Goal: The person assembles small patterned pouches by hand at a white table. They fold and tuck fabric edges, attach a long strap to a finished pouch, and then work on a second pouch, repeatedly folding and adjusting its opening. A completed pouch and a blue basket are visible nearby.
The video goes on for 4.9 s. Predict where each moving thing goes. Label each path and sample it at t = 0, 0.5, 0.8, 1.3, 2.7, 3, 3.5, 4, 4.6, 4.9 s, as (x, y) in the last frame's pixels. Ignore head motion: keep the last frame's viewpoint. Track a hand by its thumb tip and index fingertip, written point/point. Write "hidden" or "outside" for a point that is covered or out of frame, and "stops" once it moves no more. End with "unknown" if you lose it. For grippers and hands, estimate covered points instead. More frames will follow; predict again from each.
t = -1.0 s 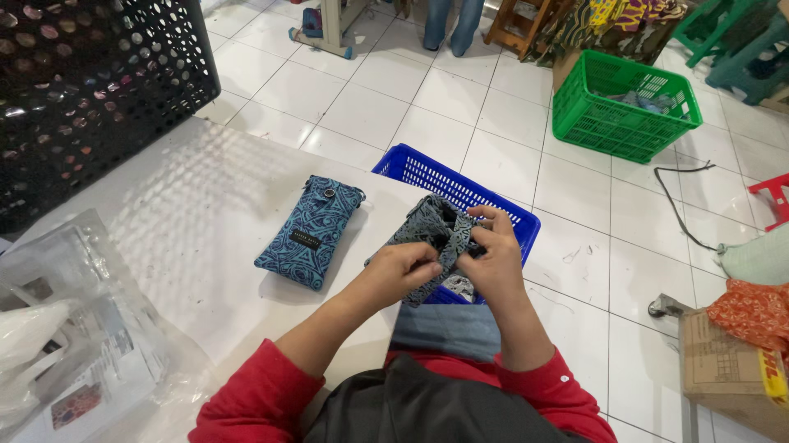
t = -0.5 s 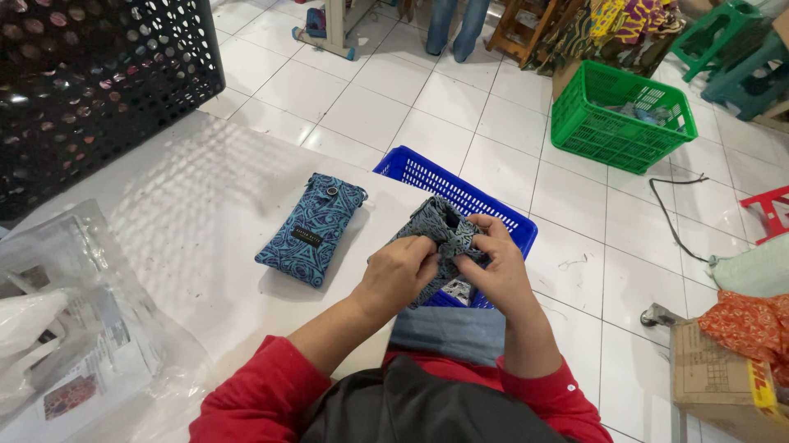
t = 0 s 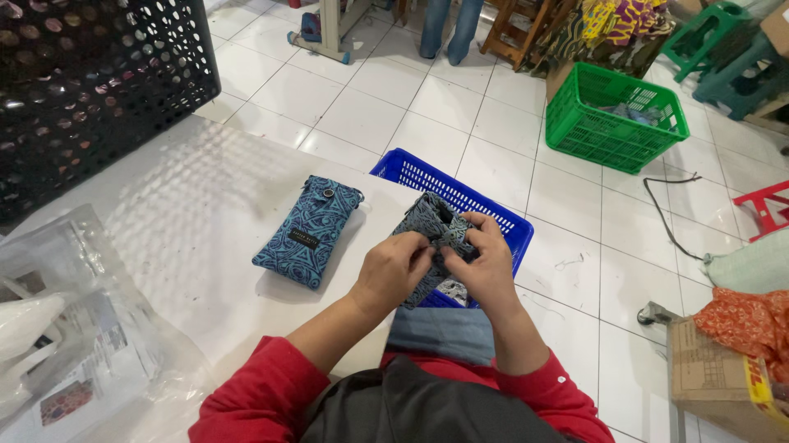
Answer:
grey-blue patterned fabric pouch: (429, 239) (405, 228) (404, 224) (404, 224) (405, 227) (408, 226) (410, 230) (410, 231) (412, 240) (415, 243)
left hand: (431, 251)/(426, 247) (411, 252)/(405, 243) (406, 248)/(401, 243) (407, 241)/(403, 238) (423, 252)/(419, 244) (425, 257)/(419, 251) (425, 249)/(424, 237) (426, 247)/(422, 243) (421, 254)/(421, 247) (427, 249)/(428, 244)
right hand: (446, 251)/(453, 241) (425, 252)/(435, 240) (425, 252)/(433, 238) (423, 255)/(428, 236) (433, 258)/(435, 235) (437, 253)/(438, 240) (437, 253)/(438, 241) (433, 259)/(433, 245) (437, 266)/(435, 252) (442, 264)/(438, 252)

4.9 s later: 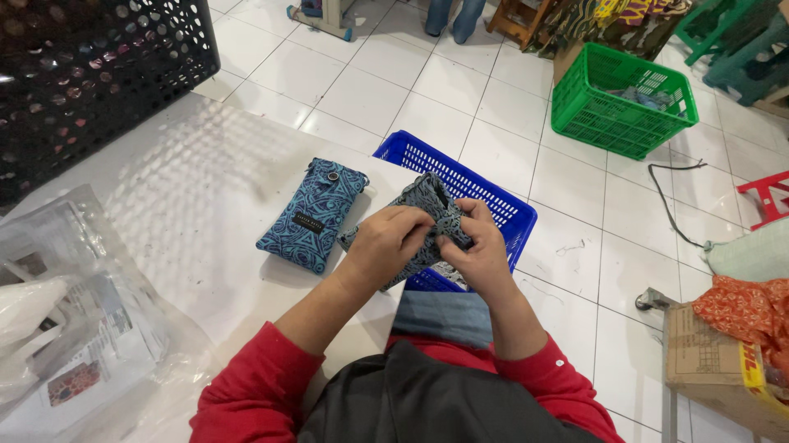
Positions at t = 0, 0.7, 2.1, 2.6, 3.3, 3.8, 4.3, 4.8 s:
grey-blue patterned fabric pouch: (413, 221) (407, 219) (439, 232) (449, 234) (447, 227) (451, 233) (454, 244) (458, 263)
left hand: (425, 227)/(426, 222) (422, 235)/(424, 229) (430, 257)/(427, 244) (440, 259)/(435, 251) (438, 255)/(438, 242) (444, 263)/(446, 251) (449, 266)/(448, 251) (449, 270)/(450, 259)
right hand: (440, 242)/(436, 230) (437, 246)/(437, 232) (451, 265)/(460, 258) (457, 269)/(475, 267) (457, 264)/(470, 258) (466, 274)/(481, 268) (471, 276)/(487, 272) (467, 280)/(479, 269)

